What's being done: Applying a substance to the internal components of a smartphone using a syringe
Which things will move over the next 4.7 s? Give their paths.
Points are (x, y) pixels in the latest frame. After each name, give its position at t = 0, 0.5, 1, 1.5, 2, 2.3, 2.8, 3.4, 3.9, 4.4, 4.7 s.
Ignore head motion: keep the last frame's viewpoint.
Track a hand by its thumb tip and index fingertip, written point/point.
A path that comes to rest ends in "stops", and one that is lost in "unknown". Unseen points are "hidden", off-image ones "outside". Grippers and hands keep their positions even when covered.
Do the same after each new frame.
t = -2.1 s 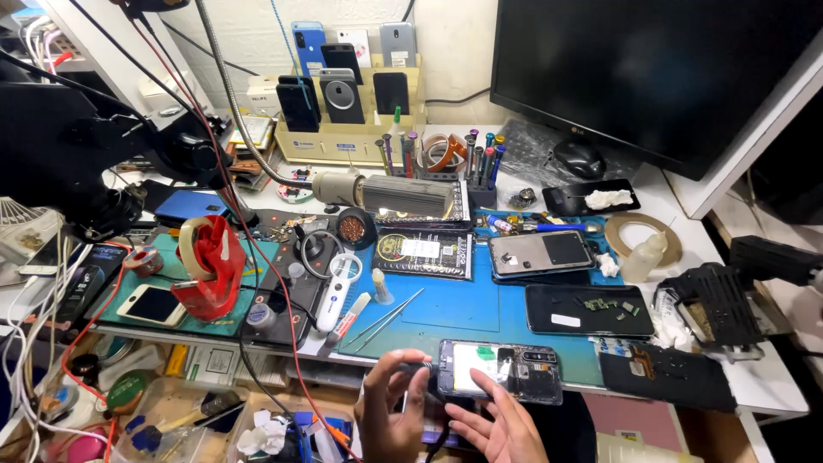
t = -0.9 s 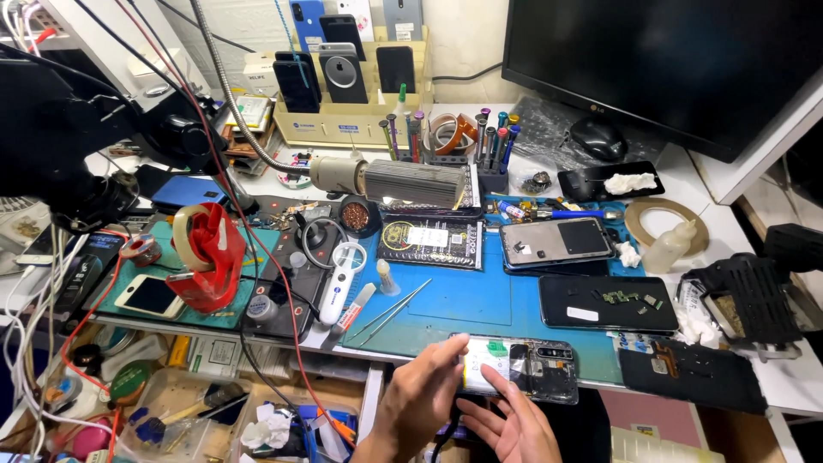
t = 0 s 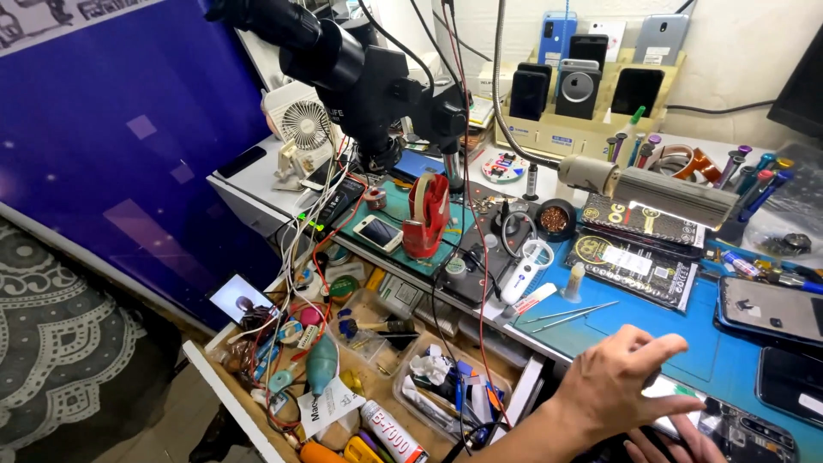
slim metal precision screwdriver: hidden hidden hidden hidden hidden hidden hidden hidden (576, 322) (592, 314) (598, 314)
left hand: (699, 410)/(683, 350) (675, 380)/(690, 354) (653, 394)/(699, 379) (704, 400)/(687, 355) (711, 405)/(704, 369) (675, 380)/(699, 359) (668, 370)/(675, 351) (666, 379)/(677, 352) (585, 322)/(581, 295) (600, 330)/(596, 307) (607, 330)/(606, 304)
right hand: (702, 432)/(671, 407) (711, 434)/(667, 407) (721, 448)/(676, 413) (729, 441)/(679, 409) (724, 447)/(674, 411) (723, 447)/(675, 412) (720, 446)/(672, 411) (724, 438)/(680, 416) (707, 442)/(689, 416) (705, 440)/(680, 412) (702, 441)/(667, 412)

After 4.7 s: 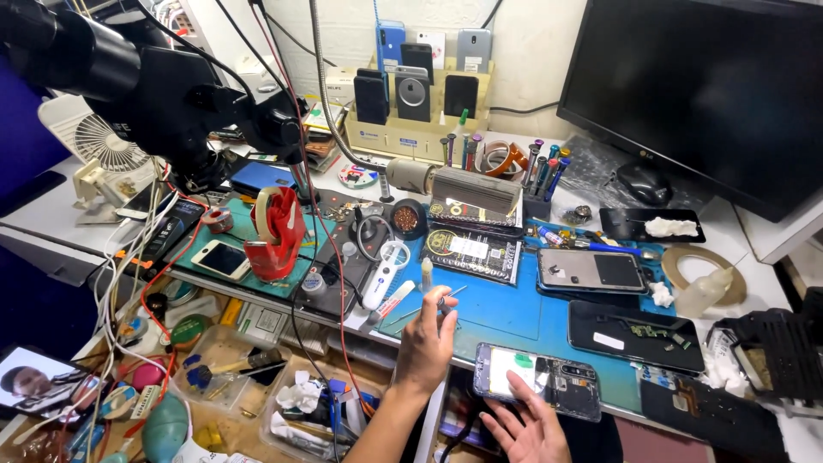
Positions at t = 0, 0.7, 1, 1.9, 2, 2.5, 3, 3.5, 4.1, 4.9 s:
slim metal precision screwdriver: (445, 302) (446, 339) (463, 369) (473, 379) (473, 379) (483, 380) (463, 372) (475, 375) hidden hidden
left hand: (454, 316)/(449, 293) (458, 344)/(442, 324) (475, 373)/(456, 351) (489, 386)/(473, 360) (489, 387)/(473, 360) (490, 389)/(486, 366) (469, 386)/(466, 360) (482, 386)/(484, 361) (499, 372)/(513, 350) (493, 385)/(530, 371)
right hand: (536, 393)/(512, 375) (526, 391)/(505, 376) (525, 389)/(509, 385) (523, 388)/(512, 390) (523, 388)/(512, 390) (519, 390)/(506, 385) (538, 387)/(512, 369) (542, 386)/(512, 369) (547, 387)/(516, 373) (552, 387)/(519, 373)

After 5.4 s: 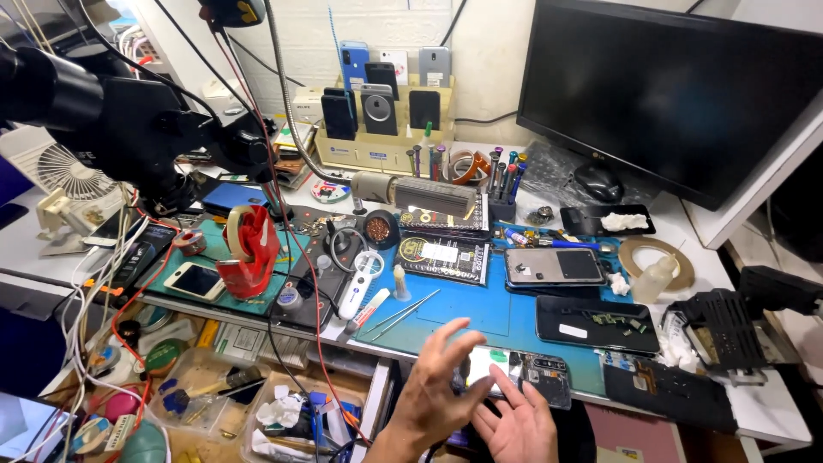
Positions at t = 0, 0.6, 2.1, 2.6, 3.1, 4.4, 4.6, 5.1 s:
slim metal precision screwdriver: hidden hidden (417, 315) (428, 284) (392, 297) (447, 374) (447, 372) (461, 370)
left hand: (492, 380)/(485, 345) (480, 356)/(477, 332) (430, 328)/(422, 300) (435, 292)/(434, 271) (394, 299)/(381, 279) (459, 382)/(447, 356) (459, 380)/(452, 353) (461, 377)/(469, 344)
right hand: (524, 381)/(491, 367) (526, 380)/(491, 365) (530, 374)/(491, 367) (528, 375)/(488, 364) (527, 376)/(489, 365) (503, 381)/(493, 387) (502, 382)/(493, 397) (500, 382)/(492, 404)

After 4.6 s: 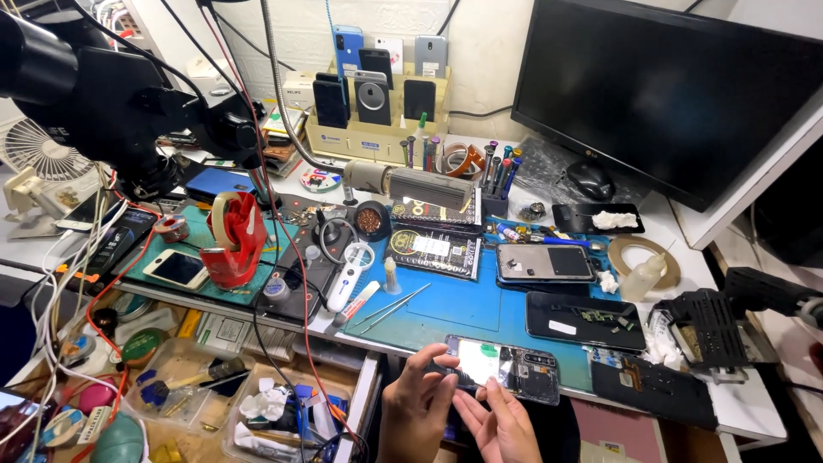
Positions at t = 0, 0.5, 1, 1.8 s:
left hand: (453, 377)/(447, 350) (455, 375)/(464, 342) (457, 377)/(462, 346) (436, 374)/(439, 346)
right hand: (493, 379)/(484, 395) (491, 380)/(482, 402) (493, 381)/(483, 387) (510, 375)/(484, 359)

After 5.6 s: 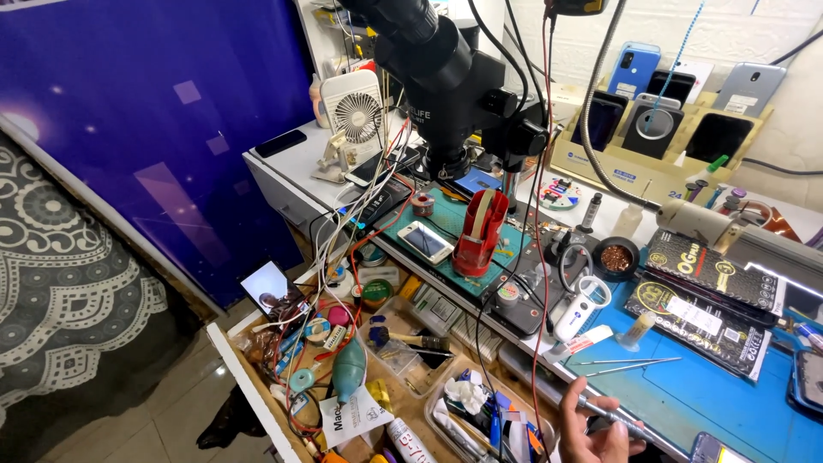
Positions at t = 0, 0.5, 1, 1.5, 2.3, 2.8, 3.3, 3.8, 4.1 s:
slim metal precision screwdriver: (626, 423) (631, 422) (608, 406) outside (695, 460) (700, 462) outside outside outside
left hand: (619, 423)/(582, 381) (621, 422)/(585, 379) (604, 414)/(567, 374) outside/(686, 431) outside/(695, 436) outside/(697, 438) outside/(702, 442) stops

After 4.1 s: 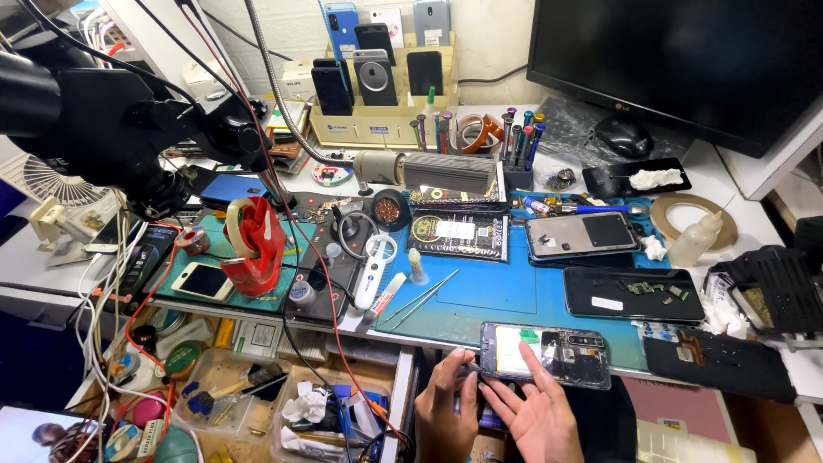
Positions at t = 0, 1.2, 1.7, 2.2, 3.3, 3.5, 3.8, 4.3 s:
left hand: (473, 376)/(459, 353) (467, 375)/(452, 350) (464, 378)/(436, 352) (474, 380)/(450, 354) (479, 382)/(458, 355) (476, 383)/(457, 351) (479, 386)/(448, 348) (482, 386)/(457, 351)
right hand: (546, 367)/(523, 341) (546, 368)/(523, 341) (523, 371)/(511, 368) (521, 369)/(513, 368) (530, 367)/(523, 377) stops

